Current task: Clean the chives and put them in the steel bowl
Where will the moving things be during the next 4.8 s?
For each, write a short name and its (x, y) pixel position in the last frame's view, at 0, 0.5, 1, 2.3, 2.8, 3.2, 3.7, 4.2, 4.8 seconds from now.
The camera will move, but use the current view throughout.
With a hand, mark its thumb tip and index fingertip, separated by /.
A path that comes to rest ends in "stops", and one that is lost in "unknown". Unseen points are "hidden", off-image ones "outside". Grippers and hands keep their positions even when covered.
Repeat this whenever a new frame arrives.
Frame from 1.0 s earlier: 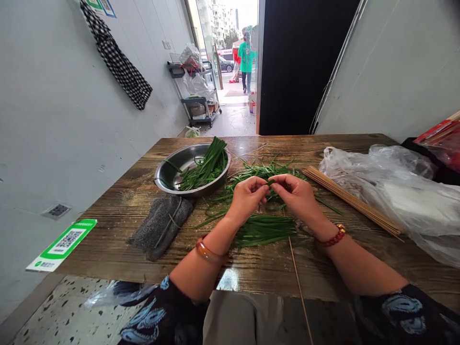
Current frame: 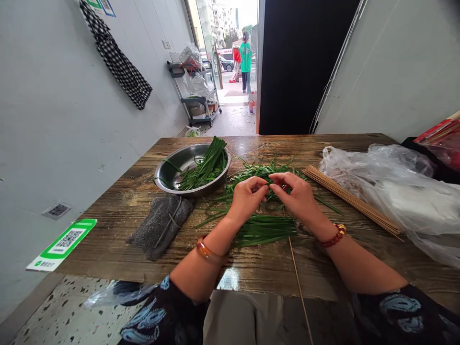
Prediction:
bamboo skewer threaded with chives: (267, 229) (267, 229) (267, 229) (263, 212) stops
right hand: (272, 185)/(268, 180) (272, 185)/(270, 187) (281, 202)/(295, 211) (271, 187)/(265, 188) (272, 187)/(265, 187) (272, 186)/(267, 187) (272, 186)/(266, 178) (272, 186)/(267, 180) (272, 185)/(270, 181)

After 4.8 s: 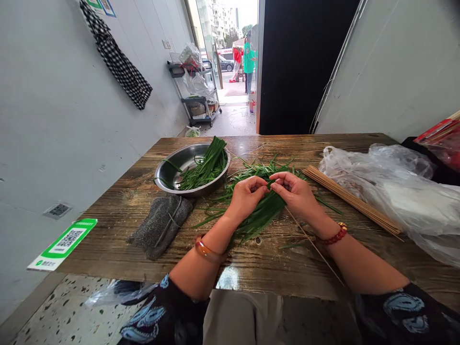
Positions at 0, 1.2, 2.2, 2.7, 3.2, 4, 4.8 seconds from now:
bamboo skewer threaded with chives: (262, 212) (254, 205) (250, 202) (257, 205) (253, 211) (271, 226) (258, 225)
left hand: (269, 189)/(269, 188) (259, 176)/(259, 186) (257, 174)/(258, 184) (263, 177)/(260, 191) (271, 185)/(265, 190) (280, 207)/(272, 209) (251, 179)/(254, 184)
right hand: (271, 185)/(269, 181) (273, 191)/(273, 196) (272, 191)/(269, 195) (273, 190)/(272, 196) (272, 190)/(274, 198) (299, 169)/(295, 170) (286, 181)/(285, 175)

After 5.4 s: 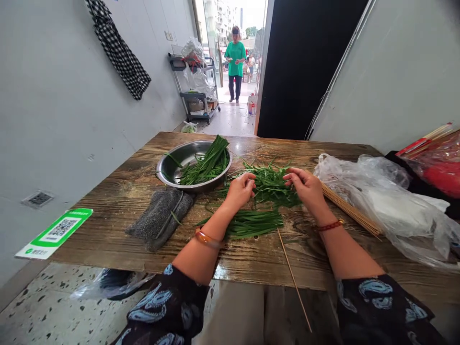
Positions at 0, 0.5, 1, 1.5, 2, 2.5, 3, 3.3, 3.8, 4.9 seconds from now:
left hand: (254, 182)/(258, 180) (253, 178)/(256, 174) (257, 181)/(261, 175) (259, 180)/(262, 177) (259, 181)/(263, 178) (263, 186)/(266, 181) (259, 185)/(261, 186) (259, 186)/(261, 185) (261, 188)/(262, 190) (254, 178)/(257, 175)
right hand: (290, 176)/(285, 171) (287, 180)/(281, 174) (287, 184)/(281, 181) (287, 184)/(282, 181) (286, 179)/(285, 179) (276, 185)/(273, 186) (293, 175)/(288, 175) (286, 177)/(284, 168) (276, 182)/(272, 182) (281, 179)/(279, 182)

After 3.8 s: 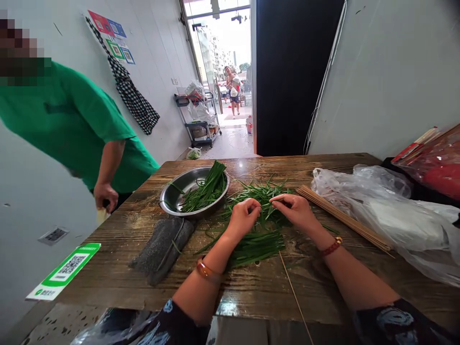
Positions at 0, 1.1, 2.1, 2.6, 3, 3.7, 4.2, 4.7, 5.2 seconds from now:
left hand: (260, 209)/(261, 212) (251, 200)/(254, 197) (255, 208)/(258, 208) (259, 207)/(261, 204) (262, 207)/(264, 210) (258, 203)/(260, 205) (257, 201)/(257, 203) (252, 197)/(251, 200) (252, 197)/(253, 193)
right hand: (273, 203)/(270, 203) (278, 199)/(277, 201) (279, 205)/(279, 205) (271, 208)/(267, 207) (270, 211)/(268, 209) (277, 207)/(271, 207) (282, 202)/(276, 200) (279, 202)/(273, 196) (279, 198)/(278, 200)

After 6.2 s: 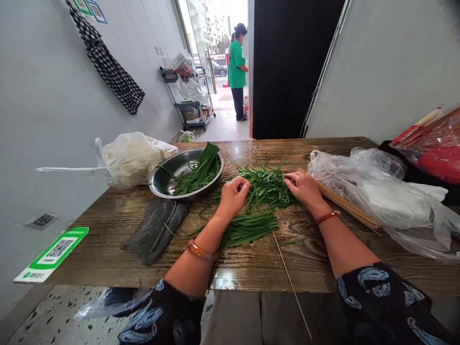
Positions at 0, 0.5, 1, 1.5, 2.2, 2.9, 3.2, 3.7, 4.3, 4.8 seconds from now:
right hand: (285, 180)/(282, 178) (282, 181)/(281, 182) (285, 182)/(284, 178) (288, 171)/(284, 168) (292, 174)/(286, 168) (292, 178)/(287, 172) (280, 184)/(279, 181) (281, 175)/(279, 178) (257, 195)/(257, 194) (254, 197)/(252, 195)

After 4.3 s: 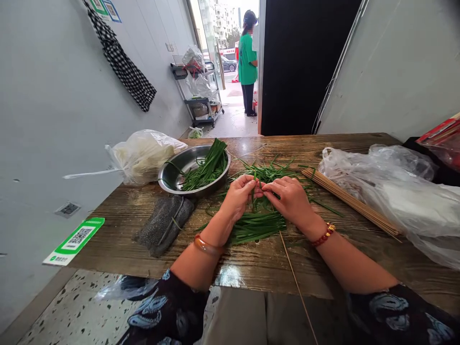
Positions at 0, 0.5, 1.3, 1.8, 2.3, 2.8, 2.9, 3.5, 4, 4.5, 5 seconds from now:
left hand: (260, 180)/(257, 183) (261, 182)/(257, 181) (263, 188)/(265, 187) (264, 191)/(269, 191) (266, 189)/(271, 189) (261, 187)/(267, 188) (254, 182)/(259, 182) (249, 180)/(254, 180) (255, 183)/(259, 183) (257, 182)/(259, 181) (261, 184)/(261, 184)
right hand: (264, 192)/(264, 192) (261, 194)/(259, 193) (269, 188)/(268, 190) (270, 187)/(273, 192) (271, 187)/(270, 188) (273, 185)/(270, 186) (277, 182)/(272, 182) (289, 186)/(292, 191) (283, 191)/(277, 191) (295, 168)/(297, 167) (275, 182)/(277, 180)

